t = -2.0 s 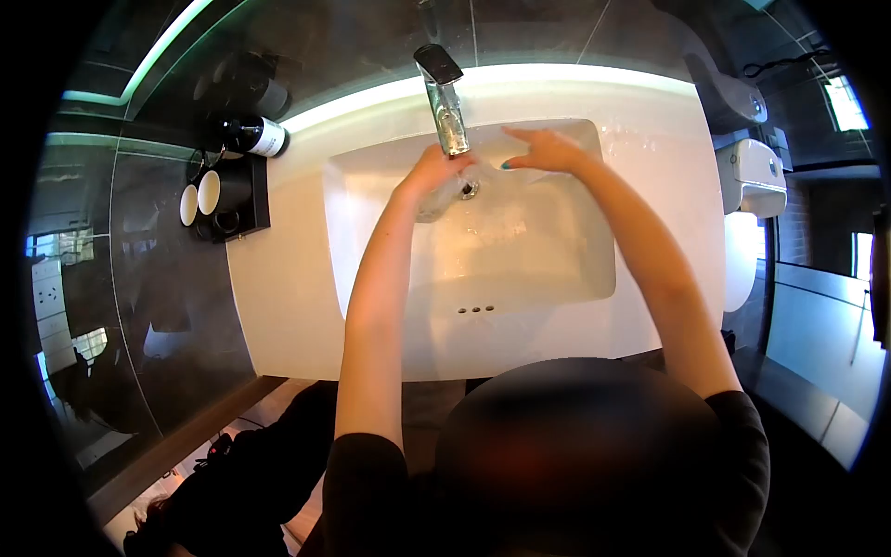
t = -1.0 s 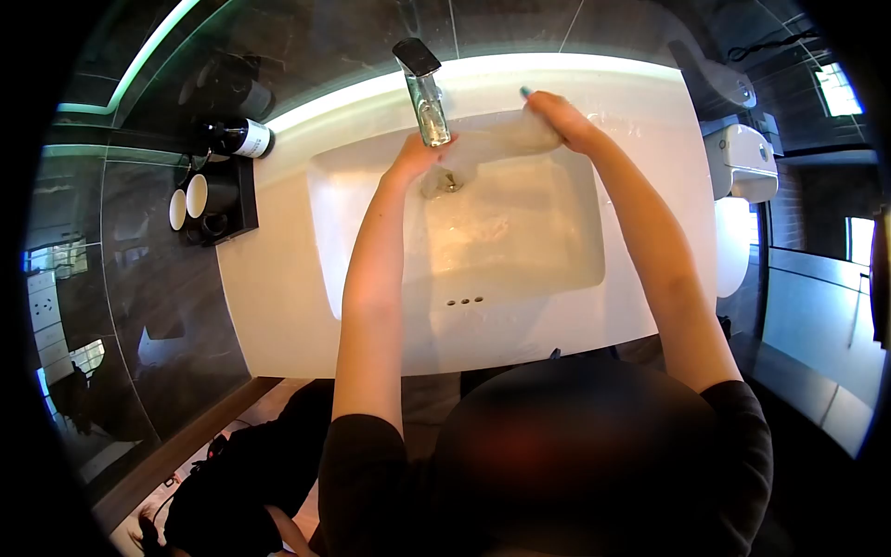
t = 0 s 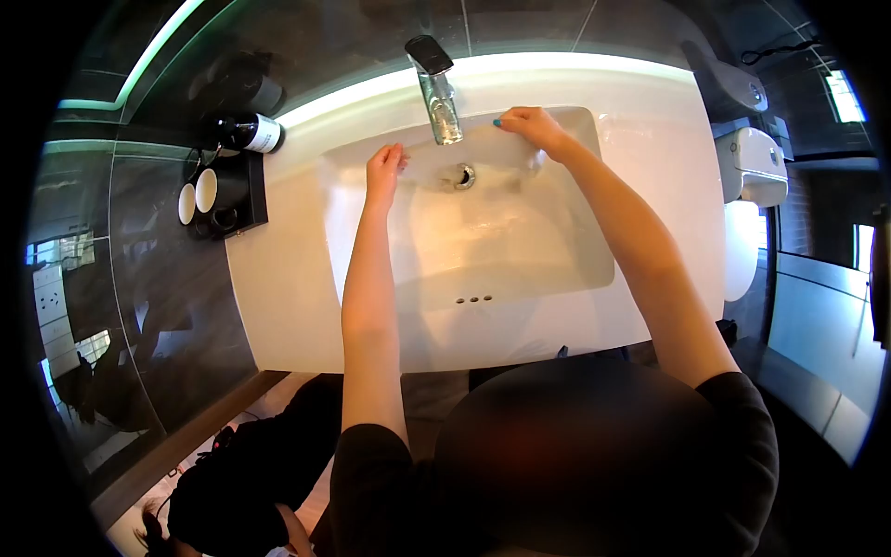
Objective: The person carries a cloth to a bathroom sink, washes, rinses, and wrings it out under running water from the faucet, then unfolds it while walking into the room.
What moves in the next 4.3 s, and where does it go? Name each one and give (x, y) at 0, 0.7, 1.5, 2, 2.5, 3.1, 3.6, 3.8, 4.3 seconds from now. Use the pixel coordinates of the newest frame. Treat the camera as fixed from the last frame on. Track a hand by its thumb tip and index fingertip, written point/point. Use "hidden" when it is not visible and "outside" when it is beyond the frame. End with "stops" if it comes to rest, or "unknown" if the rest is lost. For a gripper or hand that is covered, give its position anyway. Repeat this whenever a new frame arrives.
thin white cloth: (471, 150) (456, 173) (502, 162) (508, 137) (515, 129) (509, 122) (502, 165) (507, 149) (528, 119)
left hand: (400, 146)/(405, 154) (453, 166)/(450, 154) (472, 141)/(463, 143) (485, 158)/(478, 159) (440, 167)/(427, 172) (403, 132)/(397, 136) (435, 156)/(431, 154) (502, 156)/(494, 151) (463, 156)/(453, 164)
right hand: (500, 124)/(503, 130) (455, 151)/(452, 142) (528, 146)/(538, 153) (523, 96)/(516, 106) (582, 69)/(569, 78) (603, 74)/(591, 77) (519, 134)/(520, 136) (507, 116)/(506, 120) (589, 60)/(575, 67)

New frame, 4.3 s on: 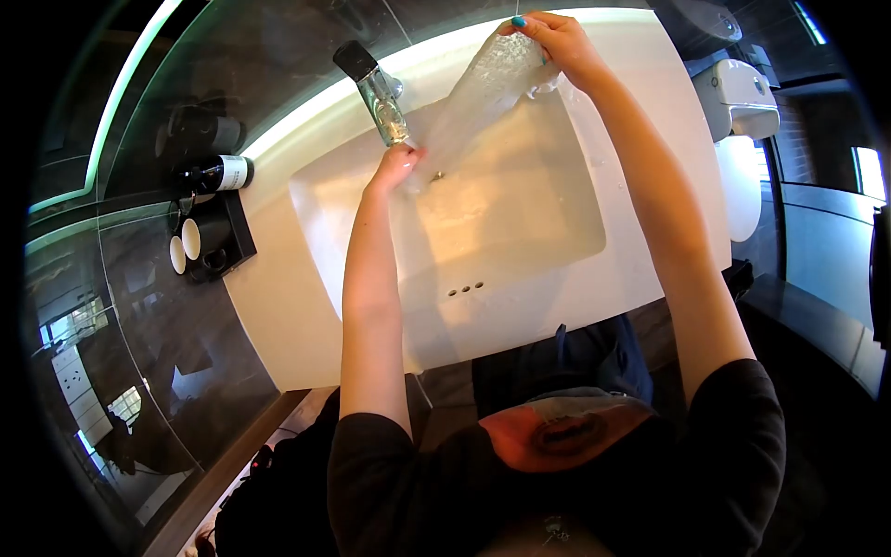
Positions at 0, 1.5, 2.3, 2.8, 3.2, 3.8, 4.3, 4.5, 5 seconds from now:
thin white cloth: (476, 97) (397, 165) (453, 145) (530, 176) (543, 201) (471, 147) (437, 146) (399, 156) (458, 221)
left hand: (425, 148)/(418, 158) (354, 175)/(368, 159) (429, 123)/(433, 127) (495, 173)/(497, 168) (496, 183)/(501, 183) (461, 155)/(451, 142) (412, 142)/(421, 131) (358, 155)/(365, 148) (370, 172)/(377, 166)
right hand: (516, 21)/(506, 32) (425, 144)/(425, 144) (450, 128)/(433, 135) (515, 168)/(519, 177) (533, 189)/(536, 190) (490, 147)/(480, 133) (456, 112)/(427, 125) (412, 120)/(387, 137) (440, 212)/(442, 213)

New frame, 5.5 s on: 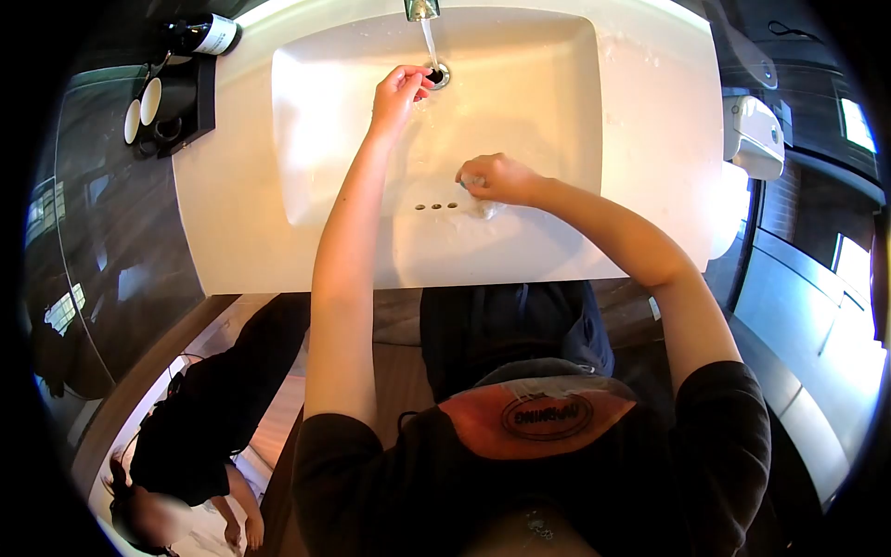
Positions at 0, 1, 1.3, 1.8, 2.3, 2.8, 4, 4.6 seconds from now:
thin white cloth: (480, 198) (437, 51) (462, 32) (441, 42) (471, 59) (524, 78) (450, 53) (575, 84)
left hand: (419, 74)/(428, 73) (432, 47)/(420, 45) (454, 27)/(442, 17) (444, 13)/(436, 14) (494, 168)/(481, 140) (474, 94)/(468, 92) (457, 30)/(448, 25) (496, 22)/(509, 44)
right hand: (473, 187)/(468, 181) (442, 37)/(444, 34) (478, 21)/(473, 20) (438, 12)/(419, 19) (457, 35)/(476, 30) (514, 56)/(525, 59) (462, 17)/(434, 30) (563, 56)/(563, 68)

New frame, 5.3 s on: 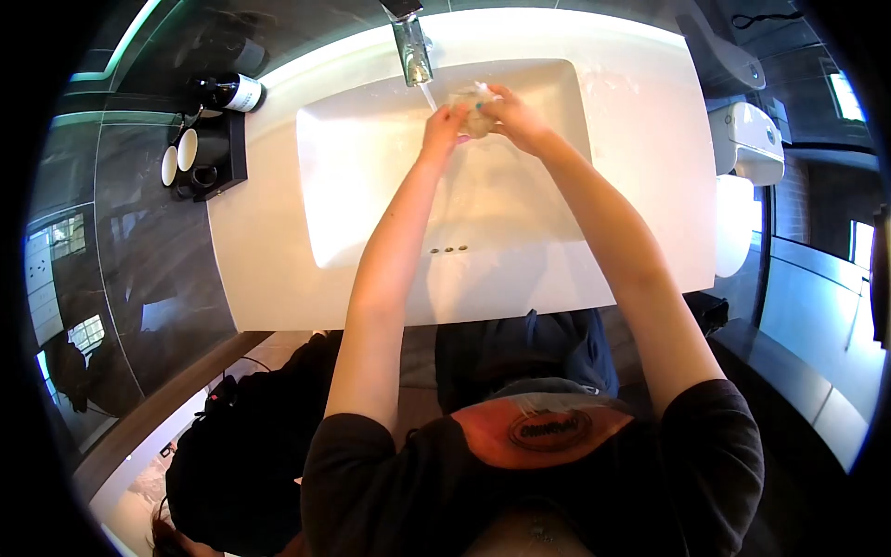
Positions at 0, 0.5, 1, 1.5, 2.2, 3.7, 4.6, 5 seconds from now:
thin white cloth: (475, 111) (456, 94) (449, 100) (465, 107) (478, 63) (446, 109) (404, 131) (432, 117)
left hand: (464, 106)/(466, 104) (446, 74)/(450, 79) (445, 108)/(432, 101) (445, 95)/(440, 82) (481, 112)/(472, 110) (425, 90)/(438, 91) (377, 119)/(390, 114) (408, 96)/(429, 91)
right hand: (483, 96)/(479, 93) (485, 119)/(497, 105) (453, 81)/(452, 85) (505, 100)/(516, 99) (507, 29)/(504, 18) (501, 52)/(516, 31) (391, 88)/(374, 57) (445, 96)/(437, 101)

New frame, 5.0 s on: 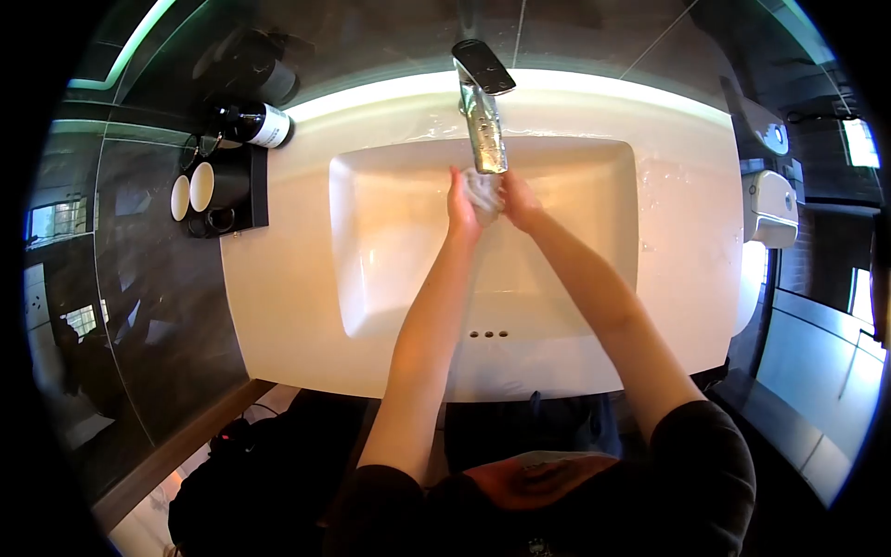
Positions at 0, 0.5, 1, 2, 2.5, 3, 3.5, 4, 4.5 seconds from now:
thin white cloth: (483, 192) (495, 185) (497, 205) (526, 286) (555, 317) (518, 284) (541, 293) (561, 305) (557, 304)
left hand: (461, 167)/(485, 166) (507, 186)/(501, 167) (487, 176)/(492, 192) (540, 286)/(524, 278) (556, 296)/(549, 300) (501, 245)/(506, 243) (545, 321)/(533, 277) (567, 306)/(555, 304) (563, 315)/(540, 287)
right hand: (498, 168)/(485, 169) (509, 149)/(478, 158) (505, 176)/(488, 183) (541, 259)/(516, 274) (558, 269)/(530, 282) (512, 295)/(527, 292) (535, 262)/(534, 281) (550, 293)/(571, 298) (546, 284)/(558, 281)

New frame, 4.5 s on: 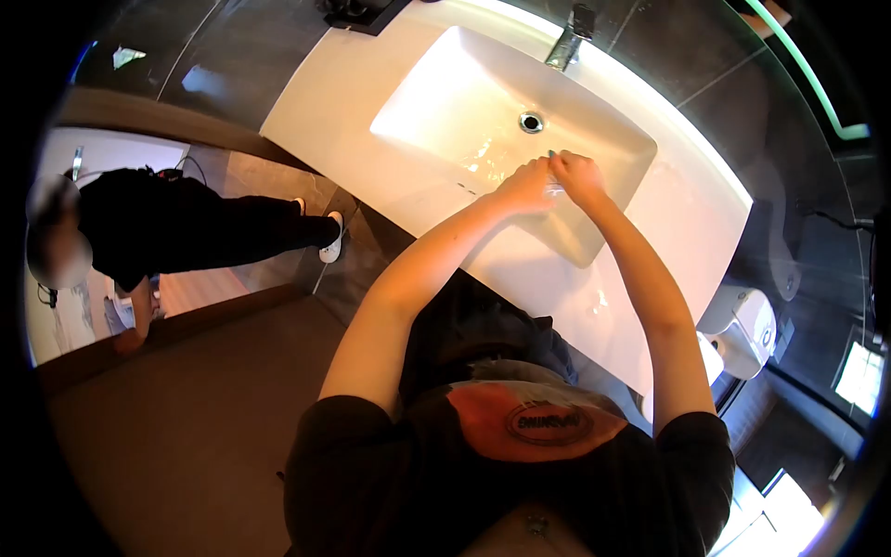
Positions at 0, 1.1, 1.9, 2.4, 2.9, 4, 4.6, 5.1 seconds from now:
thin white cloth: (553, 185) (271, 229) (221, 218) (220, 189) (232, 164) (133, 168) (143, 197) (136, 172)
left hand: (553, 198)/(547, 169) (256, 233)/(261, 217) (249, 226)/(220, 216) (219, 206)/(219, 195) (233, 172)/(237, 161) (129, 174)/(124, 166) (141, 203)/(138, 203) (141, 192)/(151, 192)
right hand: (556, 155)/(563, 168) (279, 213)/(279, 208) (204, 204)/(202, 203) (222, 138)/(220, 137) (233, 167)/(232, 163) (152, 175)/(154, 171) (145, 183)/(146, 181) (131, 166)/(132, 169)

